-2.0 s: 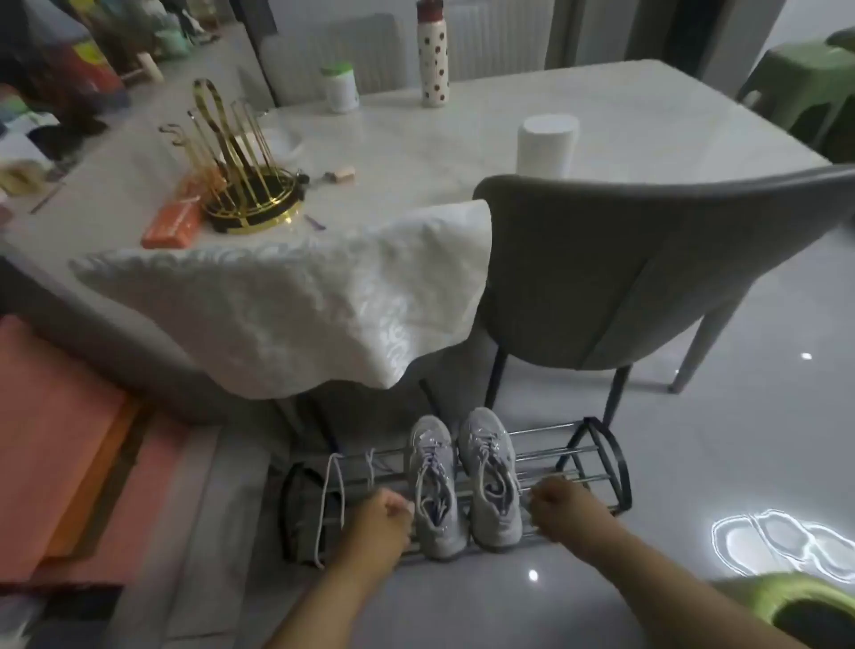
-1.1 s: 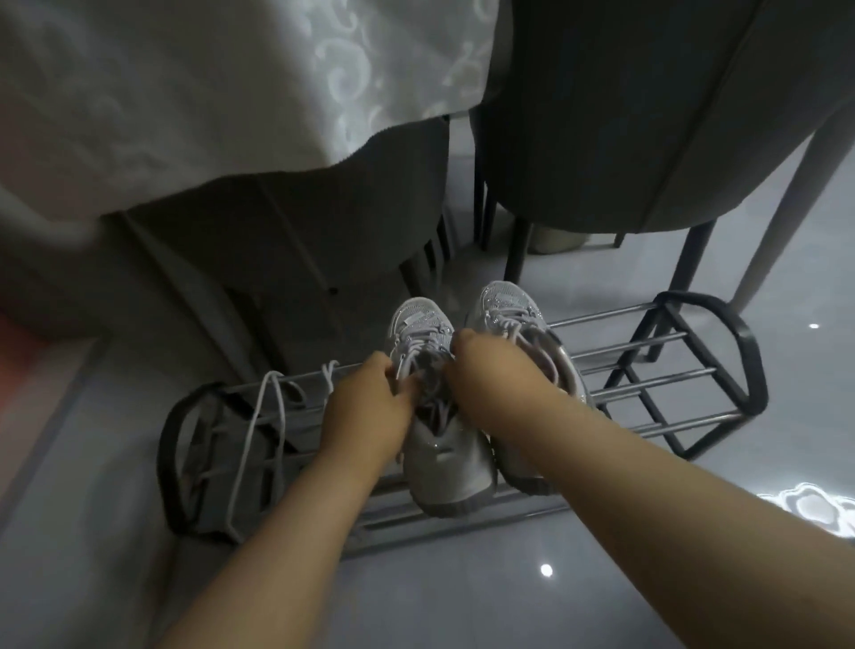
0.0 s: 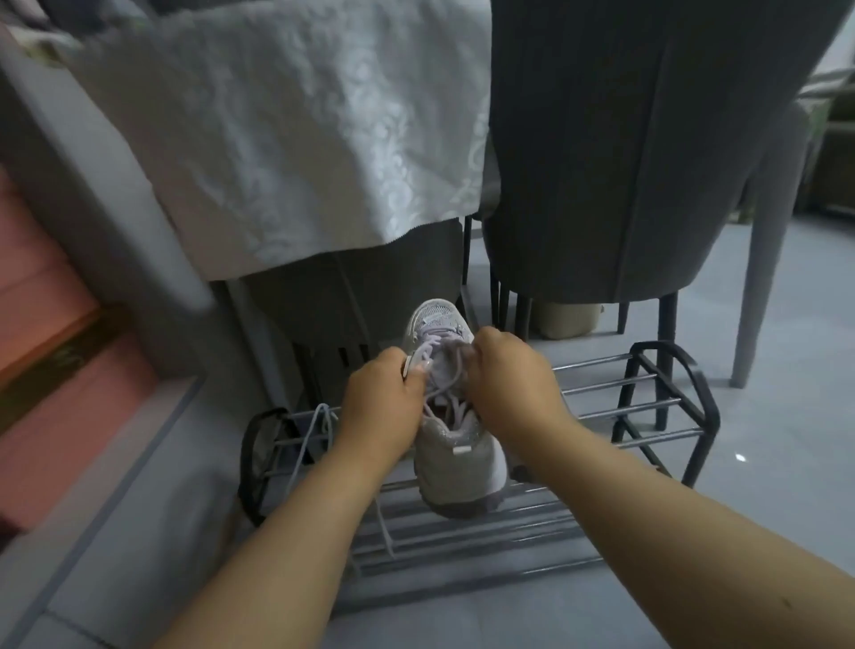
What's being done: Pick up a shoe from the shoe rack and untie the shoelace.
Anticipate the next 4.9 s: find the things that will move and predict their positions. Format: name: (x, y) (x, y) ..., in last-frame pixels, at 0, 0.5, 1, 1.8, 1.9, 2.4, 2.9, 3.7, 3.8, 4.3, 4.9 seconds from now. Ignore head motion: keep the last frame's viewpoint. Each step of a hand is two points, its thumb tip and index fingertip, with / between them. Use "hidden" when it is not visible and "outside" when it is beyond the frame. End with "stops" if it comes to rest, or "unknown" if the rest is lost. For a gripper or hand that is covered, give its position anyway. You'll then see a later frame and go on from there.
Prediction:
light gray sneaker: (450, 408) (484, 525) outside outside outside outside outside outside stops
pale lilac shoelace: (442, 352) (466, 431) (565, 625) outside outside outside outside outside outside outside outside
left hand: (423, 350)/(406, 383) (446, 451)/(417, 506) outside outside outside outside outside outside outside outside outside
right hand: (474, 345)/(477, 351) (520, 451)/(533, 466) outside outside outside outside outside outside outside outside outside

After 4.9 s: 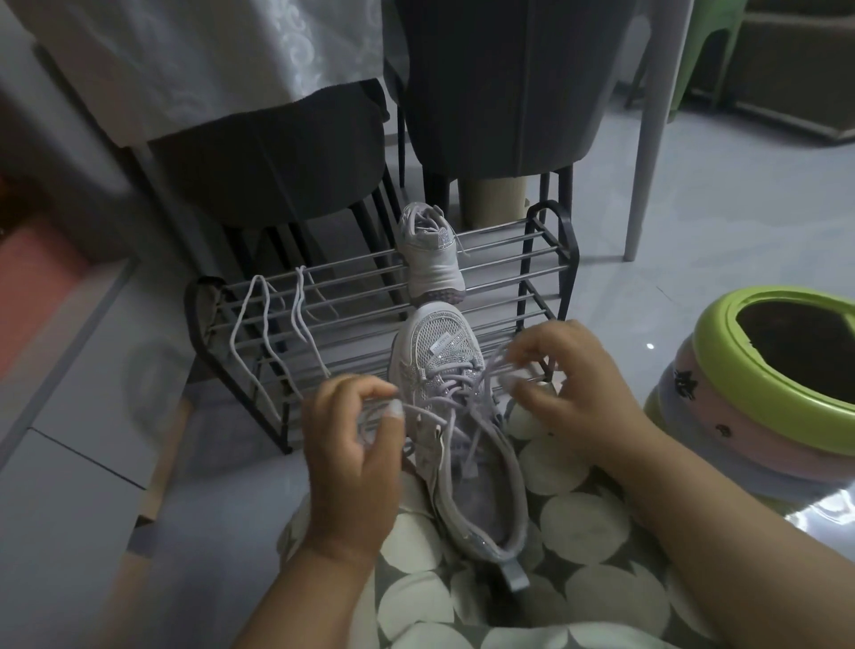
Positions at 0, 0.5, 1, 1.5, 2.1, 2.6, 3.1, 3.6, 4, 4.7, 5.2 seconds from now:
left hand: (393, 405)/(396, 393) (431, 398)/(423, 424) (440, 404)/(430, 423) (358, 369)/(377, 398) (416, 357)/(435, 383) (459, 394)/(445, 407) (445, 397)/(436, 427) (354, 367)/(362, 390) (425, 398)/(428, 388) (347, 369)/(355, 386) (443, 397)/(438, 404)
right hand: (499, 376)/(504, 364) (473, 393)/(489, 398) (547, 325)/(543, 337) (549, 320)/(545, 329) (508, 340)/(527, 376) (460, 396)/(480, 402) (458, 406)/(489, 410) (535, 328)/(555, 330) (477, 386)/(487, 391) (529, 322)/(545, 346) (470, 392)/(485, 385)

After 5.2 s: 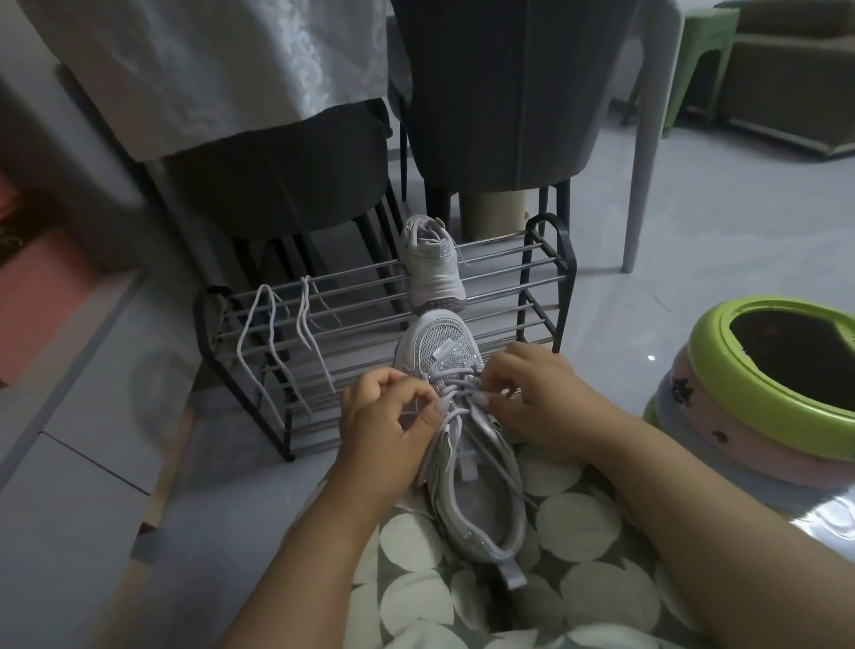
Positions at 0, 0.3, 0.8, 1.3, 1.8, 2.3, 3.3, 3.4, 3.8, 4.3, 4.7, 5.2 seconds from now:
pale lilac shoelace: (457, 399) (457, 399) (460, 398) (456, 391) (458, 388) (452, 381) (452, 394) (452, 394) (456, 402) (462, 390) (449, 385) (454, 387)
left hand: (444, 400)/(440, 406) (444, 398)/(431, 423) (444, 412)/(436, 425) (362, 364)/(371, 382) (450, 394)/(428, 430) (415, 365)/(422, 388) (444, 389)/(441, 401) (439, 394)/(444, 396) (450, 400)/(448, 399) (440, 384)/(442, 395) (363, 351)/(350, 348) (429, 392)/(419, 405)
right hand: (471, 395)/(485, 388) (475, 402)/(481, 393) (480, 383)/(489, 395) (553, 311)/(553, 342) (472, 386)/(502, 403) (484, 358)/(487, 354) (458, 392)/(468, 391) (458, 393)/(461, 390) (456, 406)/(483, 403) (472, 370)/(487, 368) (536, 319)/(551, 312) (480, 371)/(496, 374)

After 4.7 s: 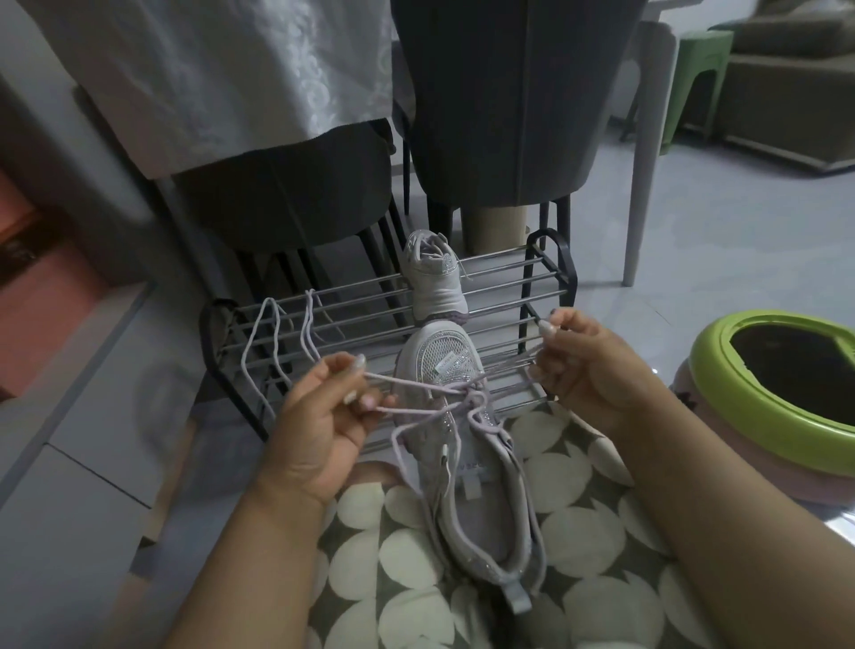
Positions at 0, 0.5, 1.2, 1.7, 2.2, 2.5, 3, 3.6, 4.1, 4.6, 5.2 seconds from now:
pale lilac shoelace: (452, 399) (456, 401) (453, 399) (455, 399) (453, 399) (453, 397) (430, 405) (409, 420) (400, 425) (426, 424) (465, 356)
left hand: (367, 365)/(355, 361) (432, 406)/(422, 418) (408, 396)/(403, 398) (425, 391)/(423, 401) (350, 371)/(363, 384) (417, 393)/(417, 414) (396, 400)/(393, 416) (362, 376)/(364, 400) (374, 379)/(374, 404) (409, 382)/(418, 406) (459, 323)/(476, 341)
right hand: (537, 334)/(552, 326) (483, 384)/(498, 388) (494, 370)/(502, 354) (469, 393)/(491, 403) (556, 317)/(557, 349) (480, 382)/(505, 394) (489, 368)/(514, 384) (474, 395)/(486, 400) (451, 382)/(459, 377) (443, 376)/(459, 378) (443, 201)/(443, 222)

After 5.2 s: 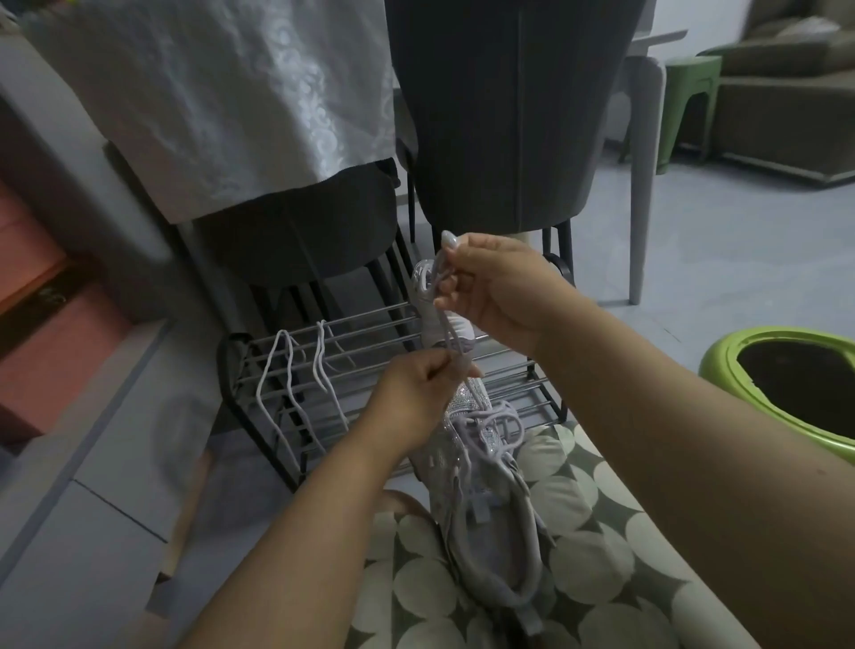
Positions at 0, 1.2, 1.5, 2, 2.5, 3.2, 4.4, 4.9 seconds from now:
pale lilac shoelace: (470, 385) (439, 344) (437, 353) (450, 337) (442, 361) (451, 365) (445, 344) (470, 327)
left hand: (464, 353)/(481, 370) (424, 296)/(442, 320) (433, 316)/(457, 330) (453, 350)/(470, 375) (430, 318)/(446, 339) (458, 364)/(473, 383) (432, 310)/(423, 344) (428, 286)/(451, 299)
right hand: (444, 242)/(444, 261) (429, 366)/(431, 386) (440, 348)/(440, 375) (446, 281)/(436, 307) (427, 389)/(421, 414) (441, 331)/(455, 360) (450, 372)/(444, 370) (487, 343)/(499, 359)

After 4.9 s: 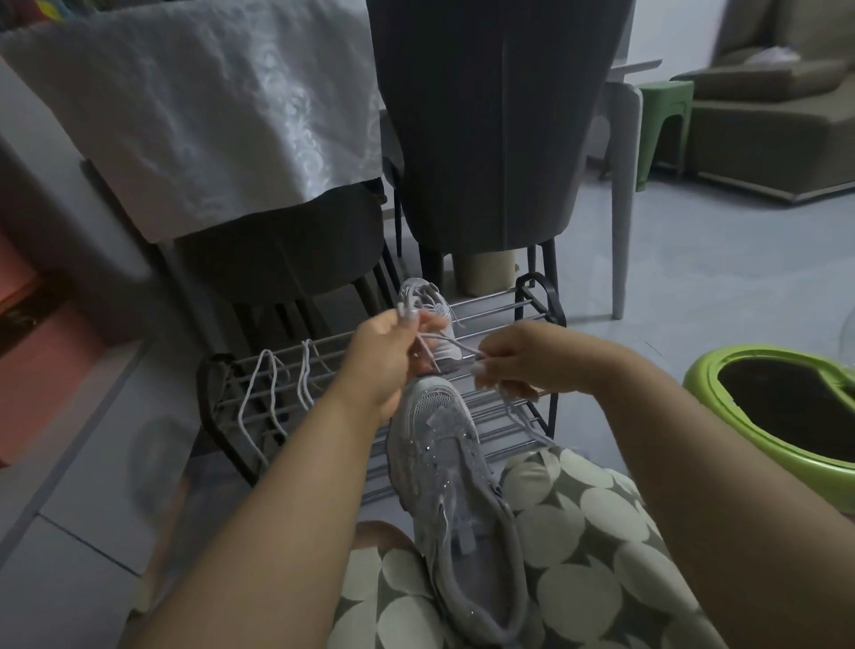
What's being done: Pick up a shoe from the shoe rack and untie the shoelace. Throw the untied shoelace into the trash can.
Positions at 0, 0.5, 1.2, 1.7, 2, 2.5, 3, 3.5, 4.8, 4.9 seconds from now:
light gray sneaker: (456, 508) (456, 508) (456, 508) (456, 508) (456, 508) (456, 508) (463, 509) (461, 508) (424, 535) (426, 546)
pale lilac shoelace: (457, 353) (517, 358) (583, 368) (785, 340) (749, 407) hidden hidden hidden hidden hidden
left hand: (415, 311)/(438, 324) (522, 367)/(534, 380) (570, 358)/(576, 365) (589, 372)/(600, 385) (568, 375)/(580, 386) (536, 370)/(548, 380) (465, 413)/(463, 423) (454, 497)/(445, 486) (397, 483)/(383, 481) (396, 490)/(381, 489)
right hand: (474, 369)/(487, 386) (515, 312)/(523, 323) (588, 383)/(585, 389) (801, 318)/(788, 330) (795, 383)/(814, 385) (656, 355)/(661, 364) (471, 430)/(479, 429) (486, 481)/(474, 485) (430, 474)/(429, 473) (435, 483)/(435, 476)

